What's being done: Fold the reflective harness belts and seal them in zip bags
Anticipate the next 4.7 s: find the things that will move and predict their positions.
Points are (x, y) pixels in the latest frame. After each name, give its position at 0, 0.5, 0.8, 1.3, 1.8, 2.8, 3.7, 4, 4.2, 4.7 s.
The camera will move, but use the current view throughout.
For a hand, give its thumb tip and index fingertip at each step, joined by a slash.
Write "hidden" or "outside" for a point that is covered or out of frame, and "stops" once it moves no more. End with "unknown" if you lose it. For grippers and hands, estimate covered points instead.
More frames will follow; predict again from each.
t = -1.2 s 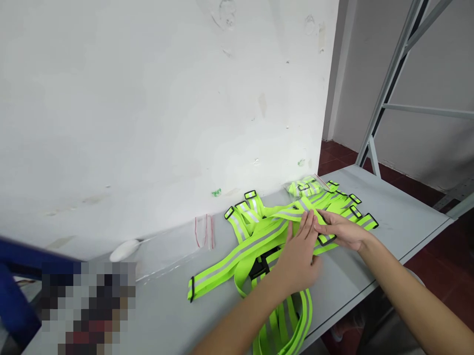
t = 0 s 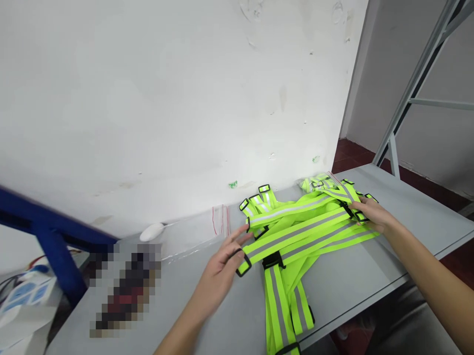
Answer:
neon green reflective harness belt: (315, 222) (310, 224) (310, 224) (306, 227) (313, 231) (321, 222) (316, 225) (323, 216) (326, 204) (311, 201)
left hand: (247, 250)/(245, 265) (257, 262)/(254, 251) (255, 229)/(247, 217) (234, 231)/(233, 223) (253, 231)/(251, 215) (303, 218)/(299, 201) (283, 226)/(281, 211) (324, 221)/(318, 190) (323, 218)/(332, 206) (325, 208)/(325, 213)

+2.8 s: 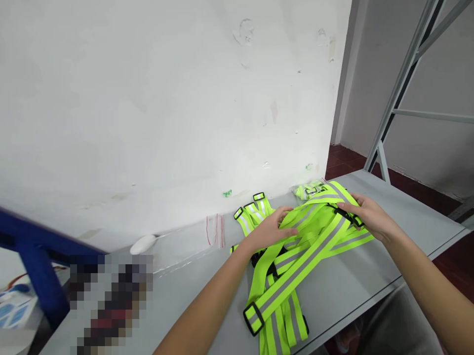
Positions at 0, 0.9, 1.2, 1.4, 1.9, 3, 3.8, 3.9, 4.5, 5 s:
neon green reflective harness belt: (315, 229) (310, 232) (316, 223) (317, 212) (304, 209) (296, 220) (291, 221) (287, 219) (287, 207) (285, 203)
left hand: (297, 225)/(294, 208) (278, 234)/(276, 218) (317, 228)/(311, 197) (314, 225)/(324, 213) (316, 215)/(317, 220) (296, 198)/(299, 191) (279, 214)/(292, 212) (274, 221)/(281, 209) (267, 239)/(277, 238) (277, 251)/(268, 223)

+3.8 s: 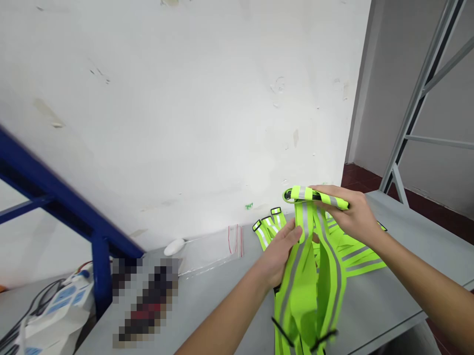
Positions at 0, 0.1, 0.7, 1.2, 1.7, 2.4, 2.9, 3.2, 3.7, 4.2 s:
neon green reflective harness belt: (311, 232) (307, 230) (306, 220) (304, 217) (303, 200) (310, 197) (310, 200) (315, 204) (315, 206) (322, 206)
left hand: (301, 225)/(310, 225) (296, 231)/(300, 222) (288, 248)/(295, 249) (296, 260)/(287, 235) (272, 254)/(268, 231) (256, 239)/(260, 237) (271, 249)/(256, 240) (268, 252)/(262, 254) (252, 251)/(251, 241) (274, 247)/(264, 226)
right hand: (320, 203)/(310, 191) (318, 203)/(311, 190) (313, 201)/(312, 198) (311, 199)/(310, 195) (307, 190)/(308, 189) (318, 188)/(321, 186) (316, 191)/(320, 189) (323, 195)/(326, 192) (324, 197)/(326, 196) (326, 198)/(326, 197)

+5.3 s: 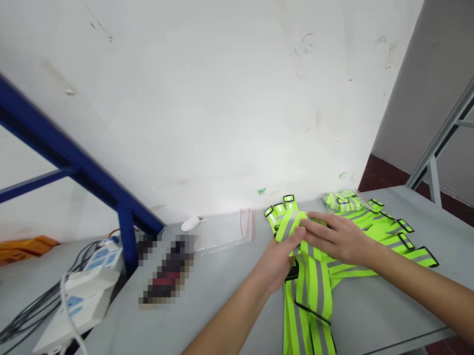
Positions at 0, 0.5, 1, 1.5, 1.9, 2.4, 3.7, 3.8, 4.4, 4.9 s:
neon green reflective harness belt: (305, 247) (297, 244) (300, 234) (292, 237) (295, 245) (295, 245) (301, 231) (305, 231) (294, 247) (281, 244)
left hand: (305, 227)/(307, 217) (304, 233)/(302, 224) (295, 237)/(289, 224) (275, 231)/(275, 242) (274, 227)/(276, 220) (296, 248)/(300, 243) (302, 282)/(310, 249) (294, 287)/(306, 236) (306, 258)/(310, 249) (296, 253)/(300, 240)
right hand: (319, 242)/(300, 236) (304, 245)/(298, 225) (309, 230)/(298, 215) (300, 227)/(291, 225) (304, 229)/(298, 232) (302, 229)/(299, 221) (313, 216)/(307, 207) (316, 218)/(308, 210) (303, 235)/(292, 223) (298, 237)/(278, 231)

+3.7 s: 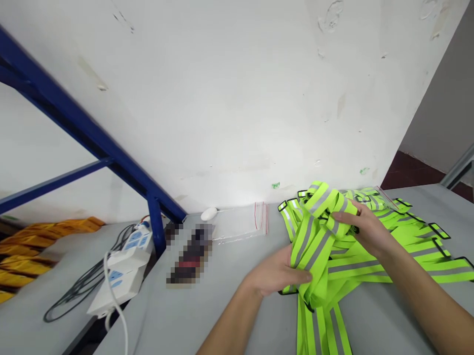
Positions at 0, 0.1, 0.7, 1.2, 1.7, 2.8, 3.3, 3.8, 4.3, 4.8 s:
neon green reflective harness belt: (318, 229) (323, 229) (310, 245) (297, 241) (302, 237) (299, 232) (292, 233) (302, 231) (314, 223) (298, 234)
left hand: (319, 283)/(327, 248) (311, 288)/(323, 234) (323, 258)/(327, 247) (312, 251)/(317, 238) unknown
right hand: (332, 214)/(325, 204) (336, 216)/(325, 207) (320, 233)/(308, 219) (314, 235)/(294, 227) (320, 226)/(300, 223) (324, 240)/(300, 222) (305, 258)/(297, 222) (305, 242)/(302, 223) (319, 233)/(315, 218) (302, 248)/(300, 226)

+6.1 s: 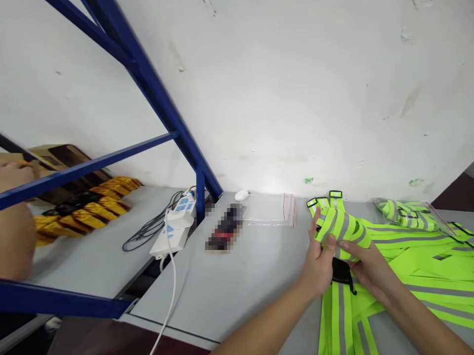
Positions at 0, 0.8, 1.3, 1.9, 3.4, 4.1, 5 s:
neon green reflective harness belt: (342, 232) (351, 241) (330, 266) (330, 249) (340, 234) (326, 227) (320, 228)
clear zip bag with red seal: (270, 210) (271, 208) (322, 212) (316, 212) (311, 210) (312, 217) (311, 220)
right hand: (339, 239)/(334, 222) (369, 251)/(347, 233) (343, 263)/(334, 260) (347, 250)/(334, 250) (341, 241)/(341, 225) (335, 242)/(326, 225) (326, 236)/(315, 226)

